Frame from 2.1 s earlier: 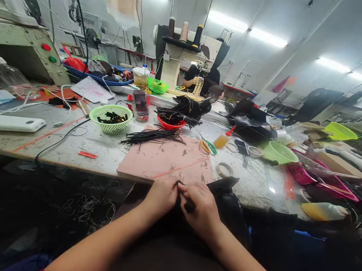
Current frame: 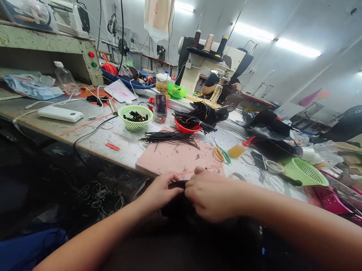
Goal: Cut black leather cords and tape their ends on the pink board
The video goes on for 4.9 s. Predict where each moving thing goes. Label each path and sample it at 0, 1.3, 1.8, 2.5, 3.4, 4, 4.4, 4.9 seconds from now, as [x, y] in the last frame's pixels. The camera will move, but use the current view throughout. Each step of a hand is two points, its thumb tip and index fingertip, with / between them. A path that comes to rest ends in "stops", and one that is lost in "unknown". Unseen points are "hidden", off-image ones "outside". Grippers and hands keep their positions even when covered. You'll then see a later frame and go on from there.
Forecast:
black leather panel: [181, 207] [186, 217] [185, 217] [188, 215] [188, 216] [194, 212] [199, 209] [199, 204]
left hand: [183, 189]/[181, 185] [180, 200]/[190, 189] [180, 200]/[190, 188] [179, 190]/[189, 185] [186, 196]/[190, 190] [185, 196]/[192, 191] [190, 193]/[193, 195] [190, 189]/[198, 186]
right hand: [194, 205]/[198, 207] [180, 192]/[184, 195] [180, 191]/[185, 196] [181, 196]/[192, 189] [189, 187]/[191, 190] [198, 183]/[194, 182] [199, 186]/[196, 176] [196, 171]/[197, 174]

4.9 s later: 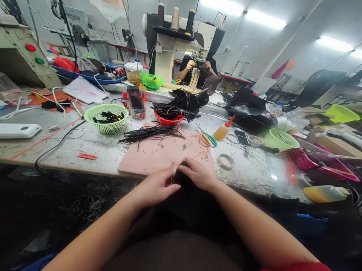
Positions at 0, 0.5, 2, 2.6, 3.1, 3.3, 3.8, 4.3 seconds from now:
black leather panel: [188, 199] [186, 199] [196, 206] [197, 201] [194, 200] [193, 199] [194, 202] [189, 197]
left hand: [177, 186]/[185, 181] [178, 190]/[187, 179] [190, 184]/[184, 191] [186, 197]/[197, 179] [182, 196]/[193, 178] [180, 195]/[191, 177] [184, 193]/[192, 184] [172, 184]/[187, 171]
right hand: [180, 166]/[182, 169] [178, 166]/[182, 171] [198, 186]/[203, 193] [196, 169]/[193, 172] [184, 172]/[184, 174] [183, 170]/[184, 172] [183, 176]/[181, 173] [180, 170]/[181, 168]

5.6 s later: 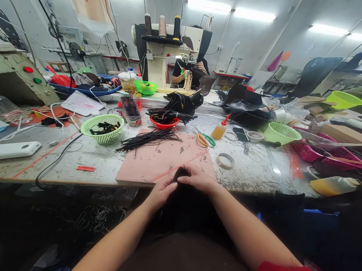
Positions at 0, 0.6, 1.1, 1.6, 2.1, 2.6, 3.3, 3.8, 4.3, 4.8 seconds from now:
black leather panel: [187, 205] [202, 211] [233, 233] [254, 224] [184, 238] [222, 223] [202, 191] [175, 225] [171, 215] [172, 216]
left hand: [178, 182]/[183, 183] [180, 190]/[186, 195] [176, 224]/[180, 226] [170, 224]/[179, 218] [176, 200]/[187, 199] outside/[231, 263] [192, 217]/[195, 197] [177, 199]/[184, 177] [171, 182]/[175, 173] [170, 182]/[173, 169]
right hand: [178, 179]/[177, 174] [208, 170]/[210, 174] unknown

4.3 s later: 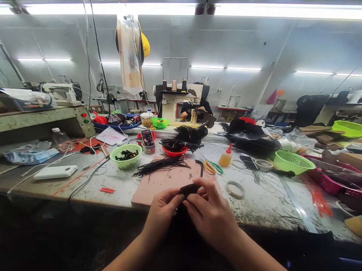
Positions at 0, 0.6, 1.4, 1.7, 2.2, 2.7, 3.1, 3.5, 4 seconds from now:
black leather panel: [184, 222] [185, 223] [185, 217] [184, 218] [186, 217] [184, 214] [185, 215] [177, 212] [174, 211]
left hand: [184, 195]/[187, 189] [183, 196]/[186, 186] [179, 192]/[183, 190] [177, 191]/[180, 190] [176, 191]/[179, 190] [174, 187]/[172, 189] [175, 188]/[171, 190] [170, 194]/[175, 196] [170, 194]/[175, 197]
right hand: [191, 199]/[190, 203] [190, 201]/[190, 210] [189, 194]/[190, 199] [192, 194]/[195, 199] [190, 187]/[192, 192] [191, 192]/[194, 194] [188, 190]/[191, 192] [179, 197]/[178, 195] [177, 190]/[178, 189]

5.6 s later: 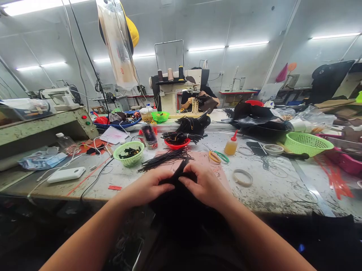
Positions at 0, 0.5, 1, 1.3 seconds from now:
left hand: [175, 187]/[184, 181] [175, 186]/[183, 182] [178, 185]/[188, 177] [181, 181]/[187, 175]

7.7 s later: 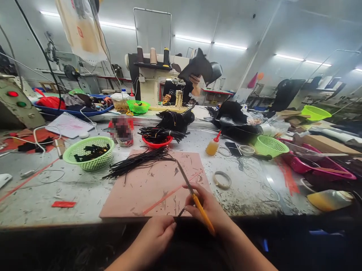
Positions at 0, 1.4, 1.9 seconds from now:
green and yellow scissors: [196, 200] [207, 176] [210, 167]
thin black leather strip: [179, 215] [177, 198] [174, 198]
right hand: [186, 209]/[182, 187] [199, 180]/[199, 169] [205, 168]/[204, 159]

